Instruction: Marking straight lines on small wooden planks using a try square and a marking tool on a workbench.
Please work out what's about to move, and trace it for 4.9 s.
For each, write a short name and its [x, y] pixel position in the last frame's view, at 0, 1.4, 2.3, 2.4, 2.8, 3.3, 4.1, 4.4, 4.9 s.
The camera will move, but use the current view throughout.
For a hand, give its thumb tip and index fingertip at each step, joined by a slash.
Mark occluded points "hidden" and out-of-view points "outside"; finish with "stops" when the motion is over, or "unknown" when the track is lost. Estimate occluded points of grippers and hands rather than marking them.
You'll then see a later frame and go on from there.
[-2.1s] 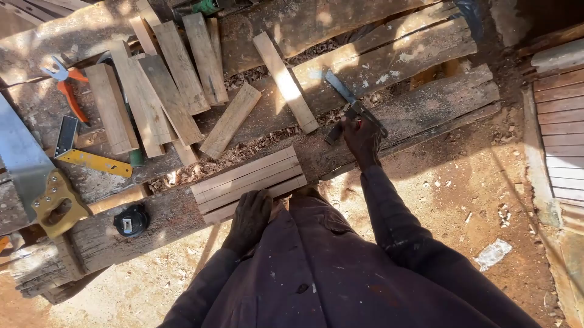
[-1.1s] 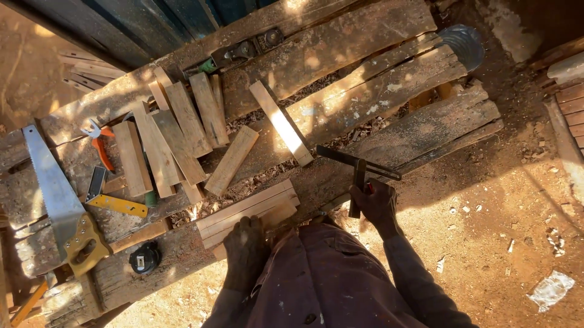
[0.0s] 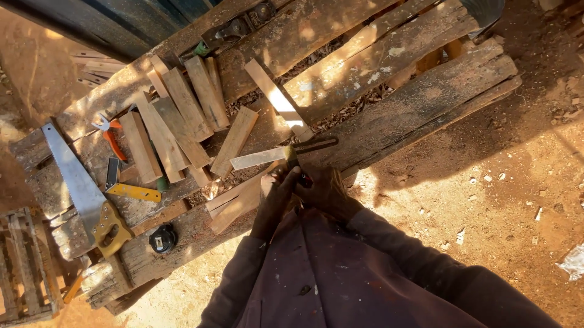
sliding bevel square with dark handle: [290, 153] [284, 175] [283, 174] [282, 174] [282, 173] [284, 173] [285, 172] [285, 172] [280, 176]
red pencil: hidden [309, 178] [309, 179] [310, 179] [309, 178] [309, 177] [283, 153] [265, 154] [293, 169]
left hand: [304, 166]/[305, 171] [286, 188]/[280, 167] [283, 180]/[279, 168] [283, 180]/[279, 167] [283, 182]/[279, 168] [281, 184]/[281, 167] [284, 181]/[282, 161] [282, 182]/[283, 162] [282, 193]/[282, 165]
right hand: [295, 165]/[308, 182] [290, 189]/[294, 195] [286, 191]/[288, 190] [285, 190]/[286, 190] [284, 190]/[288, 191] [292, 183]/[294, 187] [277, 151]/[285, 146] [255, 147]/[272, 153] [284, 175]/[283, 172]

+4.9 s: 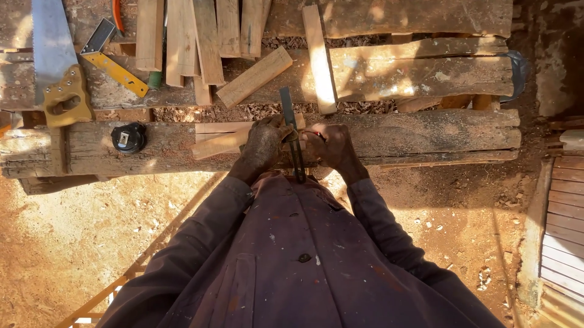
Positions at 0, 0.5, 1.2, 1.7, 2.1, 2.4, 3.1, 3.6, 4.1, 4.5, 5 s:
sliding bevel square with dark handle: [292, 135] [292, 134] [298, 136] [358, 158] [347, 182] [351, 181] [347, 170] [299, 133] [269, 131] [284, 122] [287, 125]
small pale wooden plank: [246, 139] [247, 140] [248, 140] [249, 135] [239, 149] [247, 137] [249, 142] [242, 128] [246, 126] [255, 123] [257, 119]
red pencil: [316, 134] [317, 138] [324, 156] [373, 193] [355, 220] [347, 209] [329, 186] [314, 165] [299, 172] hidden hidden
left hand: [287, 152]/[298, 125] [289, 146]/[298, 122] [286, 144]/[281, 121] [256, 148]/[259, 125] [251, 147]/[264, 135] [248, 151]/[261, 127] [255, 151]/[260, 128] [286, 147]/[297, 123] [267, 136]/[266, 131] [279, 137]/[280, 104] [279, 134]/[290, 123]
right hand: [306, 134]/[303, 131] [306, 137]/[312, 147] [306, 155]/[305, 153] [354, 182]/[355, 179] [339, 203]/[341, 201] [342, 202]/[343, 200] [339, 191]/[339, 190] [295, 150]/[294, 148] [285, 162]/[283, 162] [282, 156]/[281, 155] [286, 154]/[285, 153]

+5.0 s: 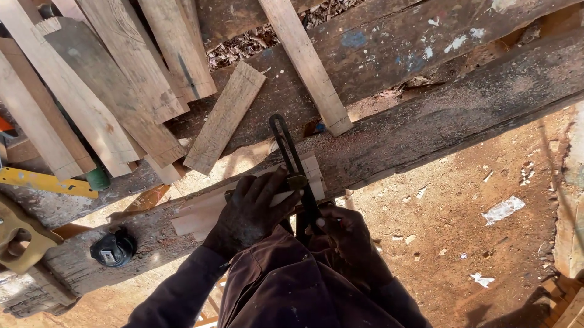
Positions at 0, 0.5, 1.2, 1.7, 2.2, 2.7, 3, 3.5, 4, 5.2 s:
sliding bevel square with dark handle: [296, 181] [297, 180] [297, 182] [297, 184] [298, 186] [299, 185] [298, 186] [299, 186] [299, 189] [373, 298]
small pale wooden plank: [255, 200] [256, 199] [256, 203] [256, 205] [256, 208] [256, 208] [255, 209] [256, 211] [254, 217] [237, 256]
red pencil: hidden hidden hidden hidden [356, 244] [322, 201] [323, 209] [328, 219] hidden hidden
left hand: [291, 205]/[301, 190] [294, 206]/[305, 190] [290, 203]/[301, 191] [291, 203]/[303, 193] [291, 203]/[304, 196] [294, 206]/[306, 195] [292, 204]/[305, 194] [292, 204]/[307, 194] [293, 209]/[305, 196] [348, 299]/[355, 286]
right hand: [309, 218]/[305, 210] [310, 218]/[306, 211] [351, 255]/[347, 245] [357, 251]/[351, 268] [368, 223]/[354, 224] [324, 213]/[319, 207] [330, 223]/[320, 220] [334, 223]/[326, 219] [346, 235]/[334, 229] [364, 310]/[365, 296]

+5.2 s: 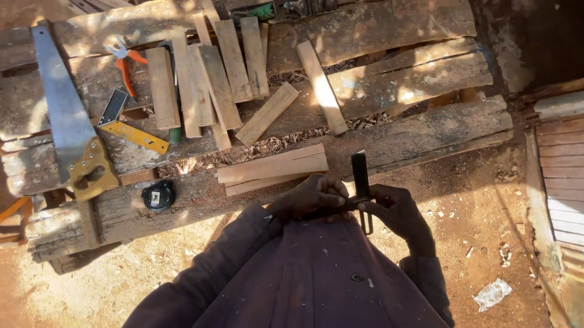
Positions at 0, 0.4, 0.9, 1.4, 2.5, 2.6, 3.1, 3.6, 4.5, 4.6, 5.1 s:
sliding bevel square with dark handle: [360, 198] [399, 178] [429, 170] [389, 166] [313, 169] stops
small pale wooden plank: [274, 166] [284, 167] [279, 164] [292, 165] [282, 183] stops
left hand: [344, 203]/[348, 197] [279, 154]/[286, 180] [272, 154]/[266, 168] [295, 175]/[293, 160] [307, 182]/[314, 164] stops
right hand: [354, 202]/[355, 192] [399, 177]/[399, 173] [429, 166]/[429, 163] [389, 162]/[389, 161] [311, 174]/[313, 174] [311, 174]/[313, 173] [312, 172]/[313, 171] [312, 173]/[313, 173] [311, 173]/[312, 171] [311, 173]/[313, 172] [355, 170]/[339, 173]

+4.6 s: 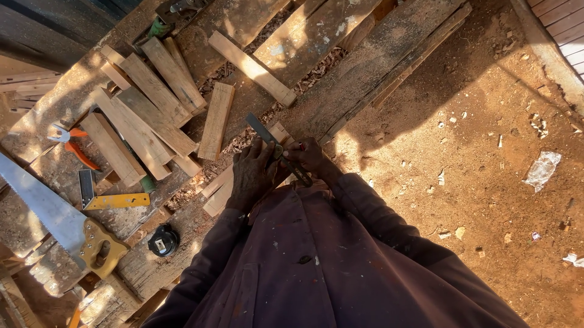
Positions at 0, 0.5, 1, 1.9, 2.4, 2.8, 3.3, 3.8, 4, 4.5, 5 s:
sliding bevel square with dark handle: [277, 150] [277, 152] [276, 152] [275, 149] [274, 149] [273, 153] [274, 150] [325, 140] [331, 145] [324, 127] [298, 120]
small pale wooden plank: [246, 178] [246, 179] [243, 179] [242, 177] [242, 178] [242, 178] [243, 176] [245, 166] [244, 167] [246, 163] [238, 158]
left hand: [275, 164]/[274, 143] [276, 164]/[273, 144] [276, 164]/[273, 141] [275, 164]/[272, 140] [276, 164]/[272, 140] [275, 165]/[270, 142] [279, 163]/[270, 141] [261, 174]/[245, 150] [260, 175]/[245, 151] [255, 164]/[256, 150] [265, 147]/[254, 122]
right hand: [276, 155]/[278, 153] [311, 131]/[301, 141] [291, 134]/[292, 136] [286, 142]/[282, 144] [281, 139]/[279, 141] [299, 153]/[303, 158] [285, 159]/[291, 168] [336, 154]/[331, 160] [341, 158]/[336, 163] [333, 139]/[329, 145] [306, 134]/[307, 143]

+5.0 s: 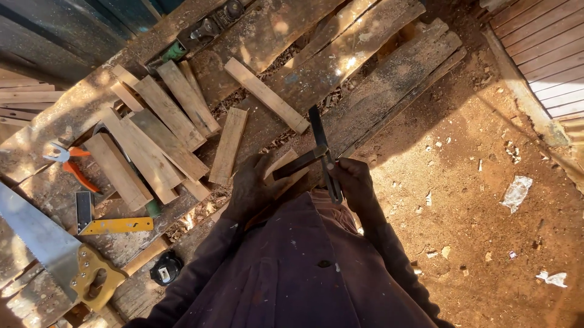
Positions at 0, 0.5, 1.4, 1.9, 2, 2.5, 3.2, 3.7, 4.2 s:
sliding bevel square with dark handle: [320, 152] [277, 168] [272, 157] [273, 156] [273, 157] [272, 158] [267, 152] hidden hidden
small pale wooden plank: [259, 187] [257, 195] [245, 184] [247, 180] [247, 181] [247, 179] [249, 182] hidden hidden
red pencil: hidden hidden [313, 163] [315, 165] [316, 166] [317, 166] [330, 160] hidden hidden
left hand: [287, 177]/[276, 151] [269, 180]/[275, 177] [278, 168]/[268, 151] [273, 165]/[270, 154] [273, 164]/[270, 154] [272, 162]/[269, 153] [272, 167]/[270, 154] unknown
right hand: [328, 165]/[328, 174] [299, 170]/[299, 166] [298, 170]/[295, 171] [298, 169]/[296, 169] [299, 169]/[297, 169] [301, 172]/[299, 171] [315, 162]/[312, 162] [273, 133]/[272, 154] [282, 161]/[282, 151]

